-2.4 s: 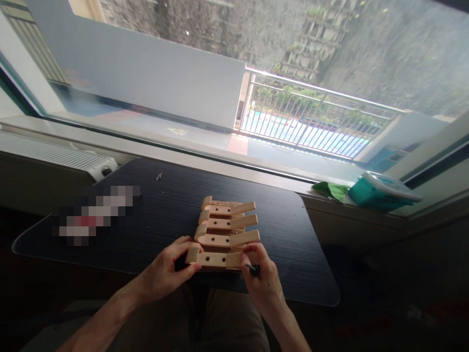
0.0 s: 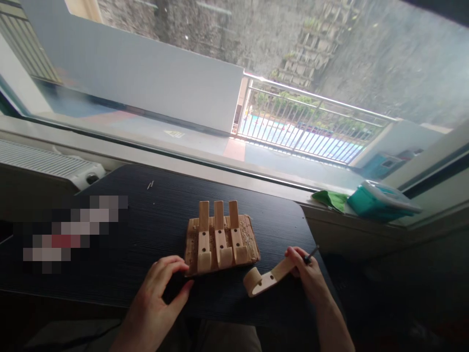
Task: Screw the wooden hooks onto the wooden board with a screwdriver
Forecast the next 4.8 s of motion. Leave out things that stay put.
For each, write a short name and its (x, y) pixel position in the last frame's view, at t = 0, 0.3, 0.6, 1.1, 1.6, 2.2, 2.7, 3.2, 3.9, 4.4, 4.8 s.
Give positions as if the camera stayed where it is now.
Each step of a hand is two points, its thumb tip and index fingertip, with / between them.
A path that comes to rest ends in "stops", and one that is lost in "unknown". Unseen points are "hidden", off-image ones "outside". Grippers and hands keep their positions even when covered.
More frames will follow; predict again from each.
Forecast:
wooden board with three hooks attached: (221, 243) (223, 242) (207, 253) (208, 254) (210, 251) stops
wooden hook: (270, 278) (267, 281) (268, 283) (256, 281) (210, 280) (201, 276) (202, 277) (202, 278) (201, 279) (200, 286) (203, 275)
black-handled screwdriver: (311, 255) (307, 256) (309, 258) (313, 270) (262, 285) (244, 298) (245, 295) (244, 296) (239, 320) (243, 325) (243, 305)
left hand: (188, 279)/(185, 268) (206, 265)/(199, 249) (176, 239)/(173, 222) (186, 281)/(173, 238) (177, 285)/(178, 262) (175, 275)/(178, 257) (177, 277)/(179, 256) (176, 280)/(180, 262) (173, 282)/(180, 263) (169, 290)/(178, 268) (176, 277)/(182, 258)
right hand: (287, 248)/(286, 257) (287, 249)/(285, 259) (288, 250)/(286, 259) (284, 258)/(278, 264) (244, 268)/(240, 274) (231, 283)/(228, 278) (230, 285)/(229, 277) (229, 286)/(228, 278) (228, 297)/(227, 284) (228, 301)/(228, 289) (230, 289)/(229, 277)

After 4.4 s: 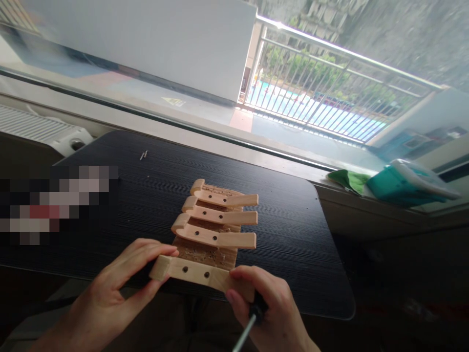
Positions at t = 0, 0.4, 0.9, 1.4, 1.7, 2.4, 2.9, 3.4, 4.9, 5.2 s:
wooden hook: (199, 274) (203, 261) (204, 262) (206, 263) (204, 267) (202, 264) (200, 262) (193, 265) (203, 266) (204, 266)
black-handled screwdriver: (250, 324) (250, 299) (252, 292) (286, 265) (165, 159) (137, 146) (146, 150) (207, 291) (233, 271) (228, 273)
small metal screw: (141, 156) (141, 156) (141, 156) (141, 156) (141, 156) (140, 158) hidden hidden (199, 273) (199, 273)
left hand: (164, 275)/(174, 251) (172, 262)/(179, 240) (173, 264)/(179, 243) (170, 263)/(178, 245) (166, 264)/(178, 250) unknown
right hand: (233, 293)/(232, 280) (235, 278)/(233, 265) (237, 274)/(234, 264) (255, 254)/(252, 231) (170, 162)/(162, 163) (144, 152)/(143, 152) (156, 160)/(156, 162) (220, 270)/(218, 274) (242, 276)/(246, 285) (235, 278)/(241, 291)

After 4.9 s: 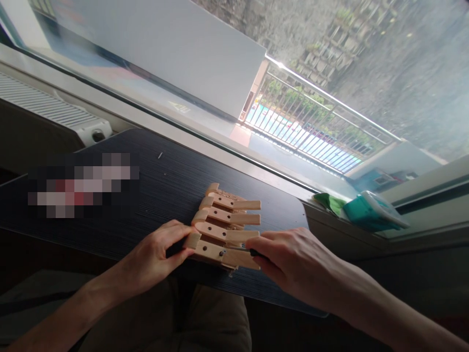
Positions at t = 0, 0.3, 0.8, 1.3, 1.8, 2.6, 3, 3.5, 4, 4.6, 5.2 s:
wooden hook: (218, 253) (218, 253) (218, 253) (218, 253) (218, 253) (213, 250) (214, 249) (213, 248) (194, 236) stops
black-handled screwdriver: (250, 252) (246, 253) (244, 254) (244, 255) (240, 255) (234, 253) (232, 253) (229, 253) (228, 253) (228, 253) hidden
left hand: (191, 248)/(198, 238) (191, 247)/(198, 237) (191, 247)/(197, 237) (192, 248)/(198, 236) (194, 248)/(199, 230) (210, 279)/(226, 258) (211, 279)/(226, 259) (219, 277)/(227, 259) stops
right hand: (257, 256)/(259, 263) (252, 256)/(255, 267) (248, 258)/(253, 268) (251, 258)/(256, 269) (250, 260)/(244, 266) (246, 257)/(246, 265) (240, 256)/(241, 264) (240, 254)/(244, 265) (235, 253)/(233, 256) (232, 252)/(230, 256) (236, 251)/(236, 261)

